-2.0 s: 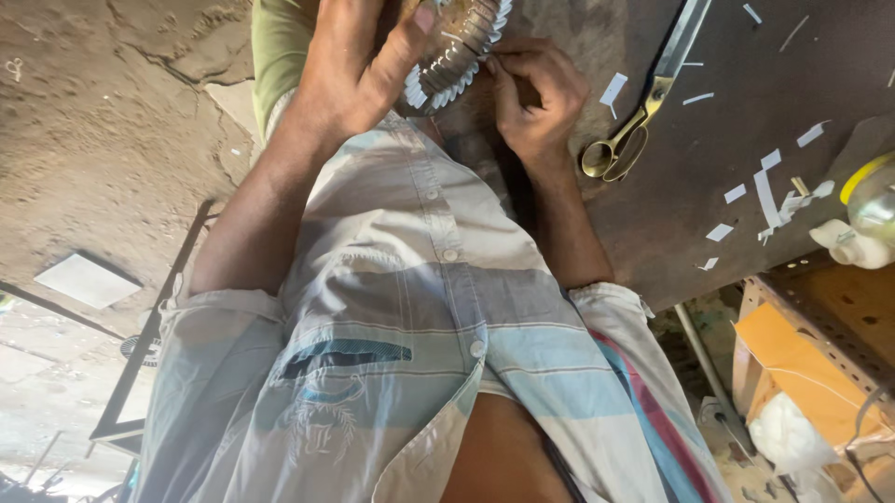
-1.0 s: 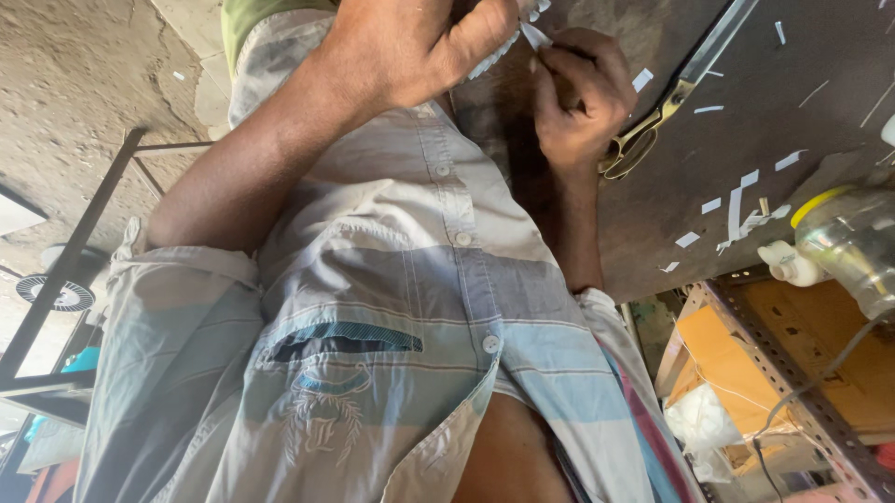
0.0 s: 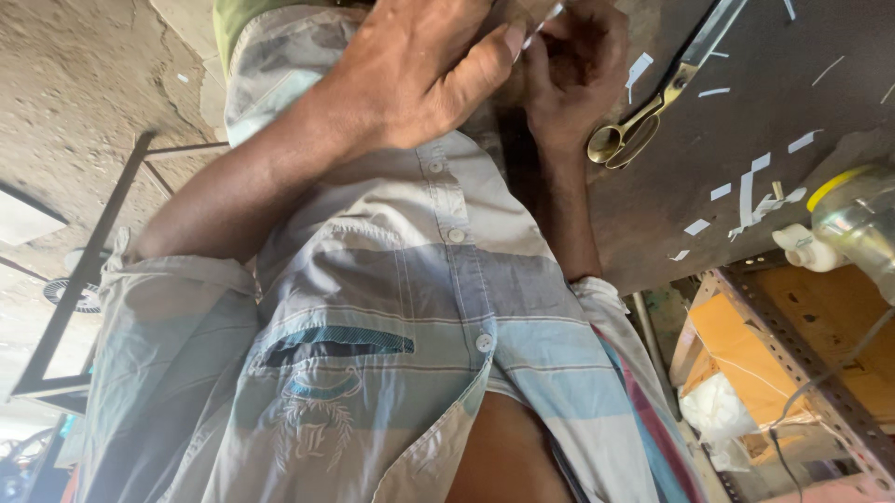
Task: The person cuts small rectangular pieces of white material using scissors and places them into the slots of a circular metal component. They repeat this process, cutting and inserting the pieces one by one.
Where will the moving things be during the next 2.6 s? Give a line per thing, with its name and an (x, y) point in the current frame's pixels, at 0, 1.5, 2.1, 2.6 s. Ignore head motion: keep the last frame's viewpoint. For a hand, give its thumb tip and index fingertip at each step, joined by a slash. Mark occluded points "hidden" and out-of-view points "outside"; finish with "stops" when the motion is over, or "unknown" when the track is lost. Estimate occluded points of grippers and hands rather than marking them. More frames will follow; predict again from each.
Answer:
right hand: (532, 32)/outside (658, 48)/outside outside unknown

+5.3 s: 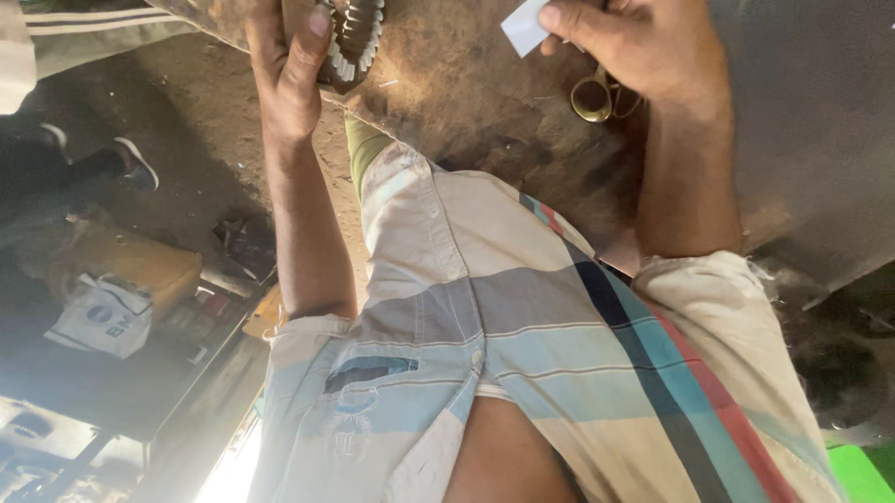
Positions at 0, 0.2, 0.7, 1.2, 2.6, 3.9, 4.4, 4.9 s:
circular slotted metal stator: (343, 35) (339, 12) outside stops
small white insulation piece: (527, 27) (522, 39) outside hidden outside hidden hidden hidden
left hand: (319, 19)/outside (320, 26)/outside (242, 93)/(132, 6) unknown
right hand: (551, 10)/(552, 3) (535, 25)/(532, 7) outside (630, 27)/outside outside unknown

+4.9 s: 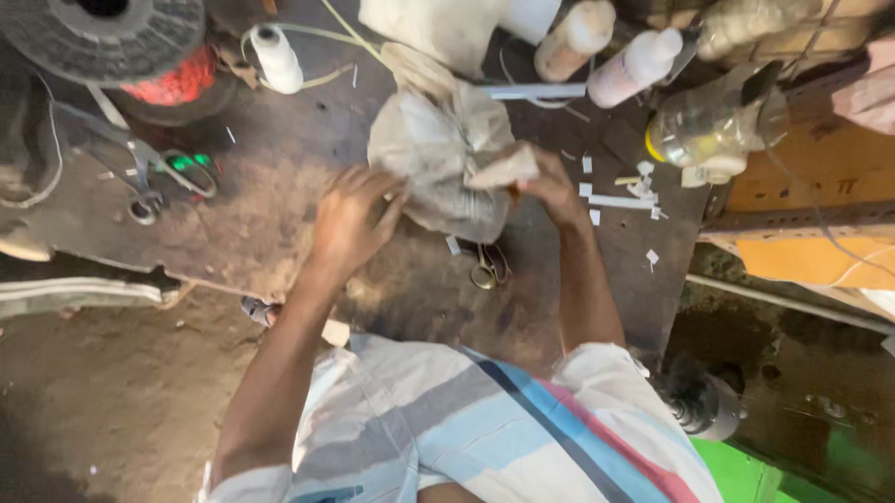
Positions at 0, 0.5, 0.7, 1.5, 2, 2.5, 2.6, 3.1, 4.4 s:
beige plastic bag of white strips: (441, 151) (454, 171) (444, 173) (443, 161) (439, 171) (421, 184) (422, 180) (439, 180) (517, 106)
left hand: (392, 199)/(390, 183) (453, 185)/(451, 148) (451, 183)/(449, 148) (418, 161)/(445, 137) (373, 210)/(375, 180) (360, 234)/(347, 189) (363, 229)/(345, 182) (388, 200)/(384, 154) (495, 160)/(483, 91)
right hand: (510, 181)/(496, 165) (484, 171)/(477, 142) (469, 183)/(471, 157) (472, 201)/(475, 178) (523, 235)/(507, 223) (465, 223)/(451, 214) (462, 244)/(453, 242) (441, 155)/(434, 138) (603, 160)/(612, 155)

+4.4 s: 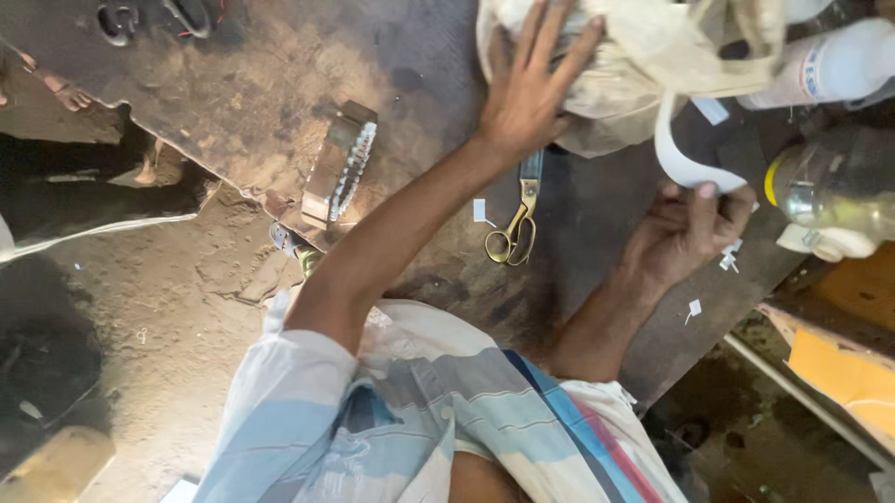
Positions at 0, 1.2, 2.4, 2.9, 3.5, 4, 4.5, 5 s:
beige plastic bag of white strips: (629, 63) (595, 152) hidden hidden hidden hidden hidden hidden
wide white insulation strip: (681, 161) (377, 283) (397, 295) (397, 297) (417, 279) (420, 314) (398, 276) (399, 297)
small white insulation piece: (480, 210) (480, 210) (427, 255) (424, 255) (440, 239) (453, 226) stops
left hand: (568, 123)/(593, 24) (390, 263)/(391, 252) (409, 275)/(414, 255) (408, 273)/(410, 252) (407, 267)/(403, 252) (384, 296)/(385, 294) (346, 278)/(349, 278) (394, 294)/(395, 280)
right hand: (705, 185)/(721, 183) (481, 229)/(482, 217) (439, 255)/(452, 231) (437, 256)/(452, 235) (430, 254)/(432, 236) (405, 299)/(404, 282) (442, 279)/(442, 264) (407, 285)/(405, 274)

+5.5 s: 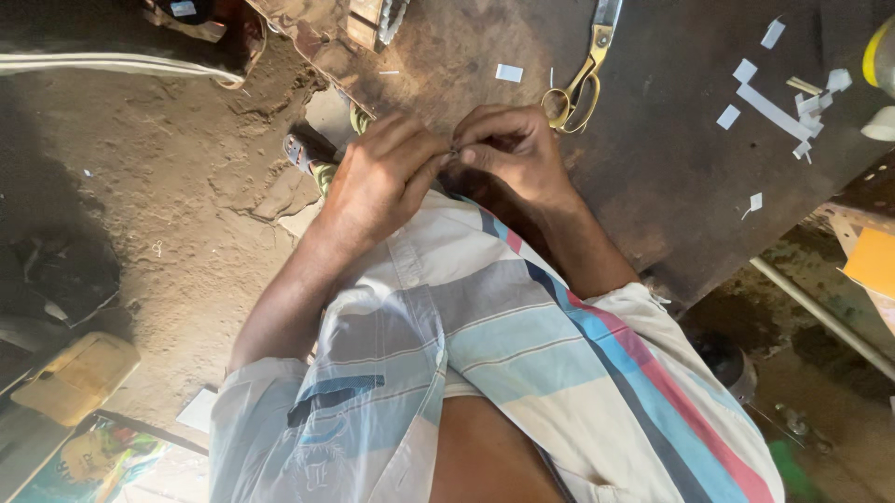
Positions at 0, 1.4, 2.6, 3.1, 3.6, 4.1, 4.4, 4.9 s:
wide white insulation strip: (453, 149) (459, 153) (474, 140) (495, 123) (496, 71) (514, 25) stops
left hand: (441, 161)/(442, 146) (453, 158)/(451, 145) (450, 145)/(452, 125) (479, 125)/(475, 105) (431, 151)/(428, 133) (387, 78)/(363, 31) (381, 61)/(364, 13) (387, 67)/(373, 19)
right hand: (461, 154)/(459, 151) (464, 158)/(463, 155) (494, 139)/(499, 130) (521, 110)/(524, 106) (494, 58)/(513, 26) (467, 114)/(488, 78) (462, 61)/(489, 49) (458, 69)/(495, 48)

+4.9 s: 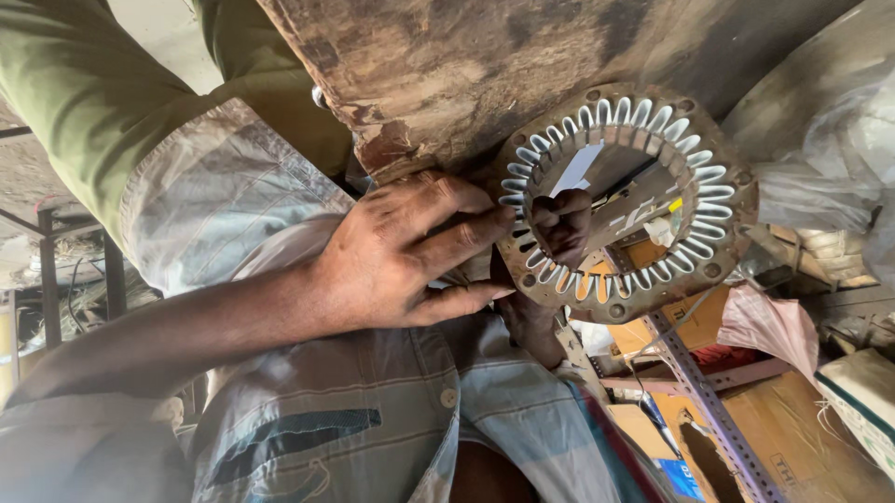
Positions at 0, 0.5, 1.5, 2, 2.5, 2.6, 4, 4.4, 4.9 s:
small white insulation piece: hidden hidden (508, 393) (500, 427) (506, 459) (506, 461) (494, 435) (495, 429) (504, 426)
left hand: (500, 297)/(501, 216) (486, 254)/(502, 205) (497, 416)/(502, 400) (481, 439)/(497, 439) (482, 470)/(504, 476) (481, 470)/(502, 476) (476, 438)/(492, 446) (484, 430)/(493, 442) (489, 430)/(497, 433)
right hand: (524, 246)/(553, 219) (521, 240)/(548, 204) (519, 376)/(539, 374) (516, 418)/(508, 412) (509, 459)/(510, 438) (510, 463)/(510, 441) (499, 433)/(501, 424) (497, 415)/(512, 426) (515, 421)/(523, 415)

